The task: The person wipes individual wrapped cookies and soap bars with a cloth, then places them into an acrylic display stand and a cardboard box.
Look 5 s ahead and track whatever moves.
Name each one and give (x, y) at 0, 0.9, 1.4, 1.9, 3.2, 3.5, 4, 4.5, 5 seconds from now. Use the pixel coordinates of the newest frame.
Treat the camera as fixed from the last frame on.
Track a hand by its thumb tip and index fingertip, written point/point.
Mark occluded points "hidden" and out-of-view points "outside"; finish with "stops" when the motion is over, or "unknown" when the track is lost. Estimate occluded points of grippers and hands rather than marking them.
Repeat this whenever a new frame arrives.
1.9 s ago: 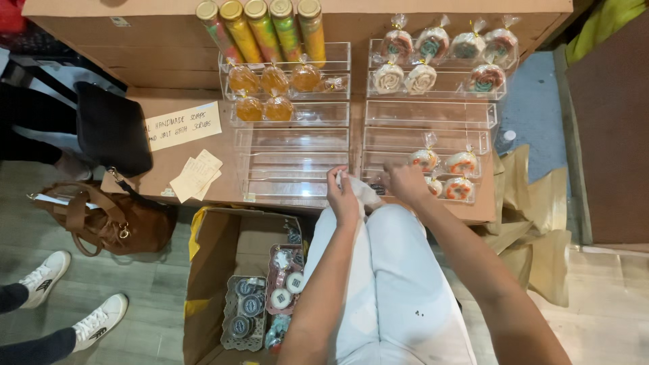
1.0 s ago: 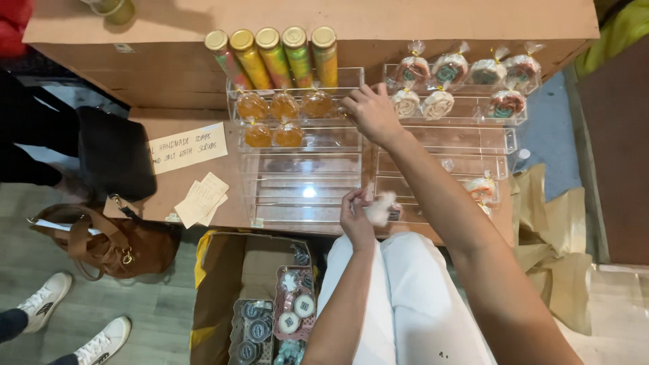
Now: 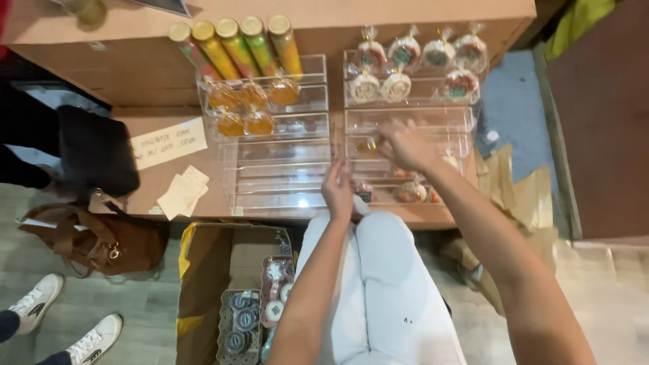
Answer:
white wiping cloth: (359, 206) (359, 205) (359, 208) (357, 207) (293, 123) (289, 125) (296, 140) (298, 139) (339, 167)
wrapped round amber soap: (367, 146) (366, 166) stops
wrapped round amber soap: (284, 92) (284, 92) (284, 92) (284, 92) (286, 96) (288, 93) (306, 118) (308, 113) (354, 142)
left hand: (349, 169)/(346, 156) (375, 169)/(369, 160) (372, 169)/(365, 164) (370, 169)/(363, 166) (290, 78)/(280, 80) (294, 76)/(285, 78) (320, 102)/(310, 100) (319, 99)/(310, 98) (368, 133)/(361, 129)
right hand: (372, 152)/(374, 146) (373, 171)/(371, 155) (372, 170)/(370, 154) (371, 166)/(370, 154) (355, 143)/(348, 136) (362, 123)/(355, 116) (351, 130)/(342, 125) (355, 127)/(347, 119) (354, 153)/(357, 136)

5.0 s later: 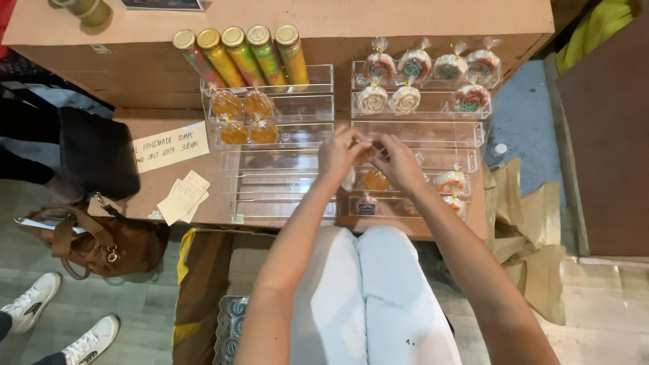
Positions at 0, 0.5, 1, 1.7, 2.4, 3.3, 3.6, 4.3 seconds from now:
white wiping cloth: (348, 179) (363, 187) (361, 177) (312, 168) (268, 159) (291, 178) (299, 184) (300, 182)
wrapped round amber soap: (363, 153) (378, 163) (377, 151) (377, 159) (366, 154) stops
wrapped round amber soap: (263, 133) (263, 133) (263, 133) (263, 133) (265, 132) (302, 150) (309, 156) (310, 158)
left hand: (379, 146)/(371, 142) (398, 154)/(389, 150) (391, 143)/(384, 136) (388, 141)/(377, 128) (268, 120)/(256, 119) (309, 140)/(301, 139) (313, 148)/(308, 146) (314, 149)/(312, 142)
right hand: (363, 165)/(367, 148) (380, 168)/(382, 153) (375, 153)/(379, 142) (377, 163)/(381, 151) (294, 142)/(291, 126) (306, 152)/(307, 139) (312, 161)/(313, 147) (318, 151)/(321, 144)

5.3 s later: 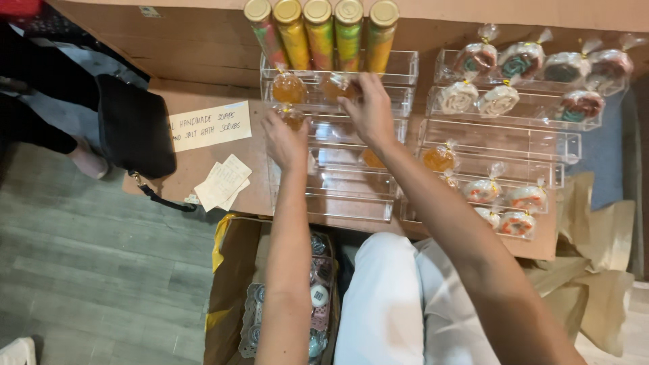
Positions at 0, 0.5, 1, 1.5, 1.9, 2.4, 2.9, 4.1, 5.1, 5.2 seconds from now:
white wiping cloth: (309, 162) (338, 197) (348, 194) (319, 190) (317, 192) (310, 145) (313, 138) (354, 221) (348, 218) (351, 215)
wrapped round amber soap: (374, 157) (374, 171) (373, 183) stops
wrapped round amber soap: (340, 88) (373, 159) (377, 153) stops
wrapped round amber soap: (291, 120) (327, 148) (342, 148) stops
wrapped round amber soap: (288, 88) (288, 88) (288, 88) (288, 88) (288, 88) (288, 88) (291, 86) (337, 177) stops
left hand: (311, 120)/(275, 109) (354, 155)/(321, 141) (366, 156)/(328, 139) (368, 159)/(329, 137) (365, 157)/(329, 142) (318, 91)/(266, 82) (317, 91)/(264, 74) (363, 184)/(329, 174) (351, 179)/(323, 173) (338, 175)/(321, 177)
right hand: (332, 101)/(345, 82) (374, 182)/(379, 163) (376, 194)/(377, 179) (376, 191)/(377, 176) (381, 190)/(384, 182) (389, 190)/(387, 180) (391, 192)/(386, 181) (400, 194)/(398, 183) (400, 199)/(393, 194) (387, 203)/(381, 194)

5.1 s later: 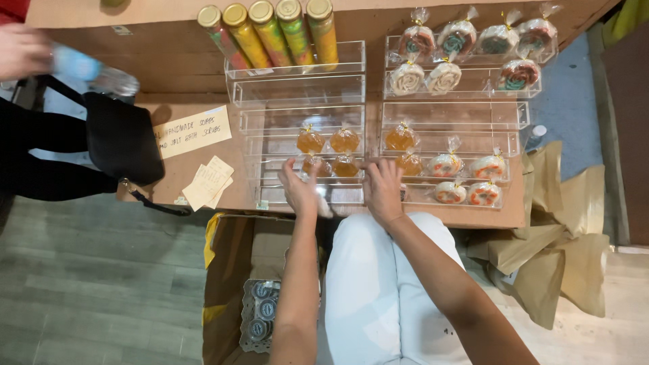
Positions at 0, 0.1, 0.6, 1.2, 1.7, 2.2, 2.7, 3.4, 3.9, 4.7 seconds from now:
white wiping cloth: (323, 205) (325, 201) (340, 207) (338, 230) (307, 228) (311, 231) (309, 227) (320, 235) (393, 223) (390, 222)
wrapped pink rose soap with black label: hidden hidden hidden hidden hidden hidden hidden (278, 243) (382, 256) hidden
left hand: (322, 168)/(296, 165) (308, 164)/(294, 168) (324, 210)/(315, 195) (243, 247)/(256, 251) (287, 271)/(285, 272) (310, 262)/(310, 268) (316, 270)/(324, 270) (281, 250)/(270, 251) (368, 231)/(382, 235) (354, 225)/(391, 221)
right hand: (369, 182)/(361, 178) (356, 187)/(349, 178) (354, 195)/(352, 190) (347, 236)/(350, 221) (314, 230)/(311, 223) (316, 235)/(323, 224) (308, 238)/(318, 225) (330, 238)/(324, 223) (397, 255)/(385, 237) (371, 251)/(383, 220)

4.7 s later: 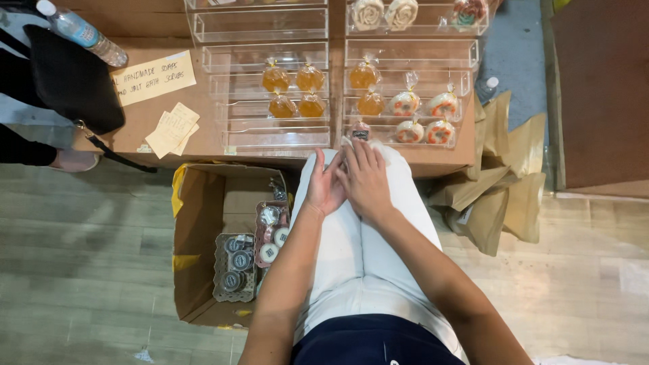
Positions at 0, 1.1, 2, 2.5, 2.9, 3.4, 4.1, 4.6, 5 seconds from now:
white wiping cloth: (351, 148) (421, 152) (424, 139) (427, 171) (439, 179) (423, 167) (426, 158) (429, 151) (442, 158)
wrapped pink rose soap with black label: hidden hidden (408, 156) (415, 157) (422, 161) (412, 171) (408, 172) (405, 172) (418, 171)
left hand: (317, 151)/(352, 148) (383, 147)/(423, 148) (387, 142)/(416, 140) (424, 160)/(413, 137) (438, 170)/(420, 143) (409, 150)/(431, 153) (410, 155)/(430, 157) (408, 152)/(432, 157) (416, 160)/(427, 161)
right hand: (333, 175)/(344, 147) (407, 192)/(401, 171) (407, 168)/(417, 140) (425, 178)/(428, 164) (430, 175)/(442, 170) (422, 189)/(423, 178) (407, 193)/(402, 173) (412, 190)/(414, 165) (435, 192)/(437, 171)

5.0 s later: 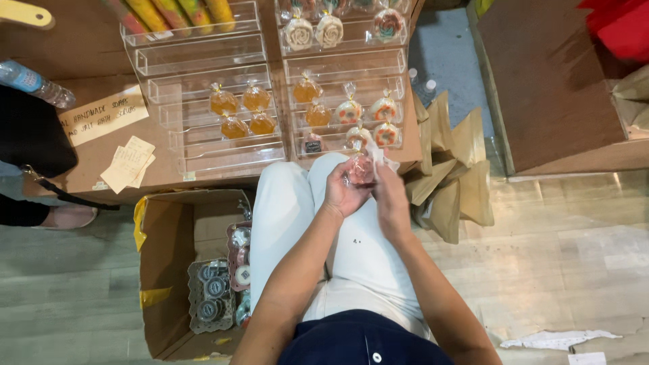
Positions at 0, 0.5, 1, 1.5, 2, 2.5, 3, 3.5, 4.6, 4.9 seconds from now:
white wiping cloth: (379, 156) (381, 169) (387, 168) (404, 164) (359, 170) (362, 167) (388, 167) hidden (336, 132) (310, 112)
wrapped pink rose soap with black label: (360, 170) (362, 173) (369, 176) (364, 171) (365, 173) (366, 174) (367, 175) (378, 177) (363, 129) (342, 109)
left hand: (356, 161)/(367, 161) (358, 162)/(373, 154) (366, 163)/(388, 151) (359, 156)/(377, 151) (341, 151)/(378, 150) (349, 152)/(384, 149) (366, 169)/(368, 167) (380, 178)/(387, 174) (353, 133)/(346, 120) (332, 113)/(320, 112)
right hand: (379, 188)/(377, 168) (374, 182)/(381, 166) (382, 179)/(385, 167) (412, 173)/(407, 165) (362, 199)/(350, 191) (355, 197)/(346, 180) (398, 186)/(392, 171) (365, 194)/(376, 169) (364, 132)/(369, 115) (342, 115)/(348, 95)

